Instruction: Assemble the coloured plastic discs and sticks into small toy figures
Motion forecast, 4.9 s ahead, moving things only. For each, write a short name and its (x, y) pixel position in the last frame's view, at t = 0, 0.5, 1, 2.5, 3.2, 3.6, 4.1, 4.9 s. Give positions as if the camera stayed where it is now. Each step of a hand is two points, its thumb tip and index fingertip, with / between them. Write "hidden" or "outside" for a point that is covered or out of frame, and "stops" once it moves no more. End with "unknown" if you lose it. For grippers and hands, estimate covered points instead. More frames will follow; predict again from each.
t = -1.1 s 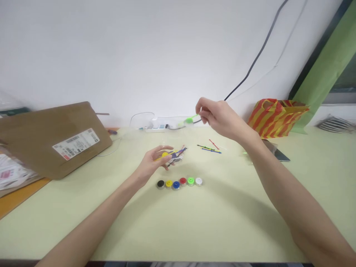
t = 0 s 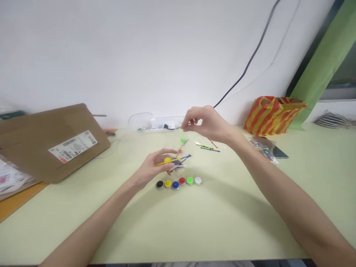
green disc-and-stick figure: (183, 141) (171, 151) (166, 153) (165, 155) (166, 155) (166, 156) (167, 155) (169, 158)
red disc-and-stick figure: (180, 151) (180, 151) (180, 151) (184, 122) (182, 135) (184, 134) (188, 135) (182, 149)
left hand: (176, 164)/(177, 153) (178, 166)/(180, 153) (176, 160)/(175, 155) (173, 157)/(176, 155) (174, 158)/(177, 155) (174, 157)/(177, 155) (173, 156)/(176, 152) (179, 168)/(180, 150)
right hand: (185, 128)/(185, 132) (182, 140)/(183, 142) (183, 128)/(175, 133) (185, 114)/(189, 120) (186, 130)/(187, 131) (188, 126)/(186, 130) (191, 125)/(187, 132) (182, 135)/(179, 138)

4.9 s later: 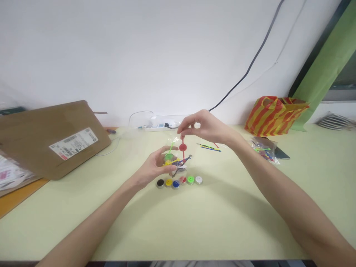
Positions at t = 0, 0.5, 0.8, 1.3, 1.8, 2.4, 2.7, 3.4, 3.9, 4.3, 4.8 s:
clear plastic bag of toy figures: (176, 159) (177, 159) (176, 162) (174, 157) (173, 155) (171, 158) (169, 155) (169, 140) (250, 135) (252, 145) (243, 154)
green disc-and-stick figure: (169, 157) (168, 158) (168, 160) (166, 157) (167, 154) (165, 158) (164, 156) (167, 142) hidden hidden hidden
red disc-and-stick figure: (183, 148) (181, 153) (181, 157) (178, 154) (176, 149) (172, 155) (171, 152) (174, 137) hidden hidden hidden
left hand: (179, 167)/(180, 149) (178, 167)/(179, 150) (178, 167)/(179, 151) (176, 163)/(177, 148) (178, 168)/(179, 148) (178, 161)/(178, 151) (176, 158)/(176, 150) (172, 153)/(175, 146) (170, 149)/(175, 146) (172, 149)/(174, 145) (176, 151)/(177, 148)
right hand: (183, 134)/(180, 137) (180, 141)/(178, 144) (177, 140)/(178, 147) (181, 140)/(171, 131) (176, 131)/(165, 124) (179, 128)/(173, 124) (176, 135)/(166, 134) (181, 122)/(185, 124) (255, 120)/(260, 122) (254, 134)/(259, 128) (238, 146)/(234, 143)

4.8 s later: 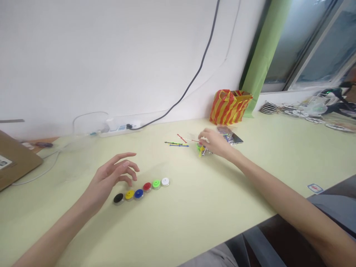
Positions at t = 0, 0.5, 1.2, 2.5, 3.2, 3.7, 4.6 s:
clear plastic bag of toy figures: (205, 148) (199, 145) (200, 139) stops
white plastic disc: (165, 182) (165, 182) (165, 182) (163, 180) (163, 173) (163, 170) (161, 163)
left hand: (131, 161)/(137, 156) (131, 162)/(136, 156) (144, 180)/(151, 176) (157, 200)/(174, 188) (153, 195)/(170, 182) (154, 195)/(169, 178) (145, 186)/(160, 164)
right hand: (202, 140)/(199, 139) (197, 151)/(197, 138) (184, 162)/(174, 156) (170, 181)/(163, 184) (190, 144)/(185, 136) (191, 148)/(188, 145) (194, 150)/(191, 149)

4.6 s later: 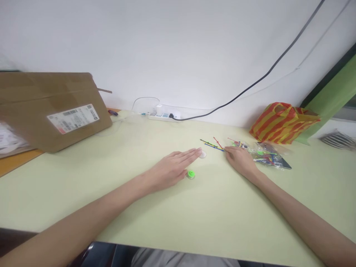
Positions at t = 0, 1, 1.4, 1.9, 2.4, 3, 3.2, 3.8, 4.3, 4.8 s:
white plastic disc: (202, 154) (184, 144) (178, 141) hidden hidden hidden (199, 159) hidden hidden hidden
white arrow stick: hidden hidden (228, 150) (226, 148) (203, 161) (199, 165) (202, 163) (203, 168) (207, 167) (208, 169)
left hand: (184, 168)/(205, 155) (180, 145)/(181, 146) (177, 143)/(181, 140) (180, 146)/(186, 148) (188, 153)/(191, 155) (192, 156)/(200, 153) (195, 160)/(206, 154) (197, 163)/(215, 158) (199, 166)/(217, 160) (198, 167)/(217, 163)
right hand: (228, 154)/(224, 152) (225, 153)/(225, 157) (235, 151)/(232, 153) (228, 150)/(227, 149) (201, 160)/(203, 160) (201, 164)/(202, 164) (203, 164)/(203, 164) (203, 163)/(205, 165) (204, 164)/(198, 167) (203, 168)/(202, 172)

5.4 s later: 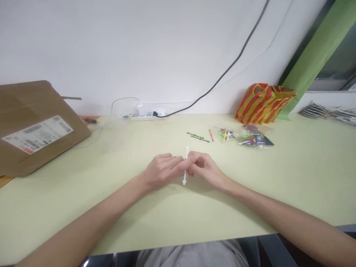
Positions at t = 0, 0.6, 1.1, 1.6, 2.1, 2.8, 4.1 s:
white plastic disc: hidden (198, 146) (195, 148) (192, 149) (190, 149) (183, 145) (183, 145)
white arrow stick: (186, 166) (197, 146) (194, 150) (191, 151) (189, 147) (183, 144) (183, 144)
green plastic disc: (180, 169) (180, 169) (180, 169) hidden hidden hidden (182, 158)
red arrow stick: (211, 135) (211, 135) (211, 135) (211, 135) (211, 135) (210, 132) (183, 161)
left hand: (185, 166)/(198, 155) (183, 173)/(178, 172) (183, 167)/(183, 169) (183, 167)/(185, 169) (182, 167)/(187, 169) (184, 165)/(188, 166) (179, 159)/(189, 157)
right hand: (184, 163)/(189, 169) (196, 150)/(199, 149) (198, 153)/(195, 151) (195, 147)/(192, 148) (193, 148)/(191, 149) (212, 137)/(208, 136) (186, 161)/(186, 163)

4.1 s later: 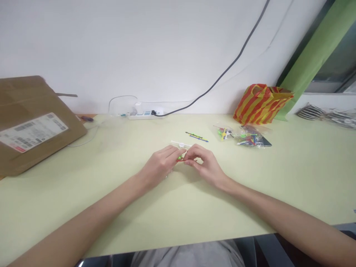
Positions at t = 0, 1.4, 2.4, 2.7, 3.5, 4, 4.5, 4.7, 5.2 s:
green plastic disc: (180, 157) (181, 161) (185, 172) (183, 169) (181, 152) (186, 150) (183, 149) (181, 153) (176, 150)
red arrow stick: (181, 161) (178, 166) (181, 179) (181, 173) (177, 155) (184, 153) (182, 151) (178, 152) hidden
left hand: (177, 158)/(187, 157) (184, 162)/(183, 165) (188, 175)/(190, 176) (186, 169)/(189, 166) (168, 149)/(174, 149) (161, 144)/(171, 129) (182, 159)/(184, 146) (182, 156)/(183, 151) (182, 159)/(184, 157)
right hand: (185, 160)/(185, 163) (186, 163)/(186, 164) (185, 174)/(189, 181) (182, 169)/(187, 173) (185, 151)/(185, 154) (192, 144)/(191, 150) (189, 144)/(185, 150) (183, 151)/(183, 153) (186, 156)/(180, 162)

